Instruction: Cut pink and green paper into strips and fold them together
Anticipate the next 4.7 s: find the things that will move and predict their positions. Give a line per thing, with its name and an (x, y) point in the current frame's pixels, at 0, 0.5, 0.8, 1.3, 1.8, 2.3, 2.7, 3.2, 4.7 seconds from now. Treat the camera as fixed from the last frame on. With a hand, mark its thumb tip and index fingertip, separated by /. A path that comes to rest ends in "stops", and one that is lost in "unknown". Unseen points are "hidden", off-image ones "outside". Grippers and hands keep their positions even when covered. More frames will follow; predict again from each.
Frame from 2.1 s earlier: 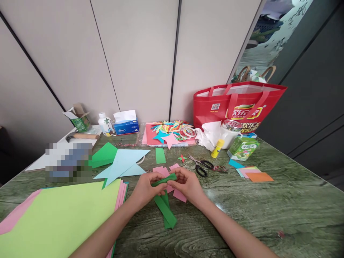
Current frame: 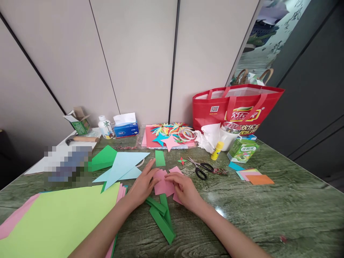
green paper rectangle: (160, 158) (156, 161) (152, 163) (149, 163) (149, 163) (148, 163) (150, 164) (151, 164) (167, 180)
pink paper strip: (177, 197) hidden hidden hidden (187, 178) (188, 178) (189, 177) (190, 177) hidden
pink paper strip: (160, 181) (160, 183) (160, 183) (160, 183) (167, 172) (172, 169) (172, 169) (173, 174) hidden
left hand: (158, 178)/(161, 170) (152, 174)/(158, 166) (145, 177)/(157, 169) (146, 177)/(154, 173) (144, 173)/(151, 163) (144, 169)/(148, 161) (148, 169)/(151, 163) (147, 170)/(151, 167) (164, 184)/(165, 180)
right hand: (176, 186)/(164, 181) (174, 189)/(161, 186) (173, 191)/(159, 188) (174, 191)/(160, 185) (175, 193)/(159, 182) (173, 190)/(163, 181) (172, 191)/(161, 183) (184, 184)/(176, 173) (166, 188)/(169, 181)

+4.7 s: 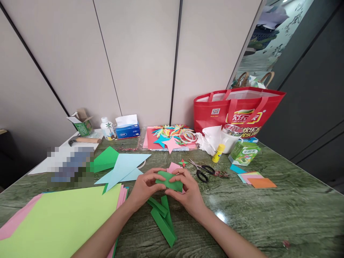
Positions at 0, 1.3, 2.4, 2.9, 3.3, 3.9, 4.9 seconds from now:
left hand: (166, 186)/(167, 182) (163, 180)/(163, 176) (165, 182)/(165, 179) (165, 181)/(166, 180) (166, 181)/(166, 183) (166, 181)/(166, 183) (167, 182)/(164, 186)

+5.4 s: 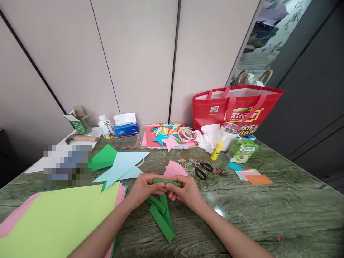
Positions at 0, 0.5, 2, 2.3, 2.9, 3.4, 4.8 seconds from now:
green paper rectangle: (166, 183) (166, 181) (166, 182) (167, 180) (167, 181) (166, 175) (152, 168)
pink paper strip: hidden hidden hidden (181, 195) (181, 195) (181, 195) (170, 183)
left hand: (166, 185)/(168, 180) (166, 183)/(167, 180) (167, 184)/(165, 180) (167, 185)/(163, 181) (165, 184)/(161, 179) (159, 181)/(158, 172) (166, 181)/(165, 186)
right hand: (166, 185)/(166, 185) (166, 184)/(167, 184) (168, 189)/(166, 185) (167, 184)/(169, 183) (167, 184)/(168, 183) (172, 178)/(174, 173) (166, 189)/(167, 175)

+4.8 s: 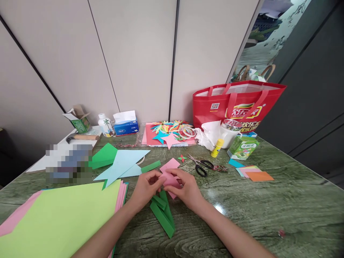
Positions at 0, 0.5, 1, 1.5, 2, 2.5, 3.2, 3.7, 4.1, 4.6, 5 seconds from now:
pink paper strip: (170, 180) (167, 176) (166, 173) (166, 174) (165, 174) (165, 176) stops
left hand: (166, 178)/(165, 183) (163, 173)/(164, 172) (166, 180)/(164, 167) (165, 177)/(165, 170) (166, 178)/(163, 170) (166, 177)/(164, 173) (165, 178)/(165, 176) stops
right hand: (166, 186)/(167, 173) (168, 186)/(168, 175) (168, 181)/(171, 175) (168, 182)/(170, 174) (168, 181)/(167, 176) (168, 181)/(167, 178) (167, 180)/(168, 180) (167, 181)/(167, 180) (167, 180)/(167, 180) (167, 180)/(168, 178) (167, 180)/(170, 178)

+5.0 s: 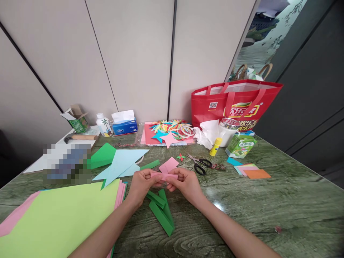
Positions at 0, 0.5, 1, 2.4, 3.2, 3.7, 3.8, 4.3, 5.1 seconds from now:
pink paper strip: (164, 176) (165, 176) (165, 178) (162, 177) (161, 178) (163, 176) (163, 175) (166, 190) (162, 202)
left hand: (165, 176)/(162, 176) (164, 176)/(163, 178) (166, 178)/(163, 179) (166, 179)/(163, 178) (163, 183)/(159, 177) (158, 178)/(156, 174) (157, 177)/(156, 173) (160, 177)/(162, 178) (164, 175)/(165, 170)
right hand: (166, 179)/(168, 177) (167, 180)/(168, 175) (168, 183)/(167, 177) (168, 179)/(168, 180) (166, 181)/(164, 181) (168, 179)/(167, 177) (168, 179)/(167, 177) (176, 173)/(178, 164) (175, 172)/(171, 168)

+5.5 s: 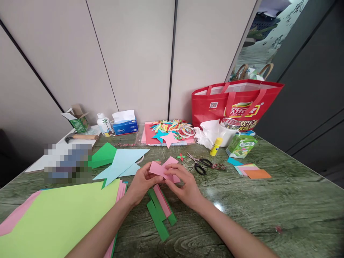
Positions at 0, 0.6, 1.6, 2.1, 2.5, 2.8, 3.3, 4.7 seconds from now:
pink paper strip: (163, 171) (164, 171) (165, 175) (167, 177) stops
left hand: (164, 178)/(163, 164) (164, 177)/(161, 162) (162, 173)/(164, 172) (165, 177)/(166, 172) (165, 176)/(166, 173) (165, 176)/(166, 174) (165, 176)/(165, 175) (165, 176)/(164, 177)

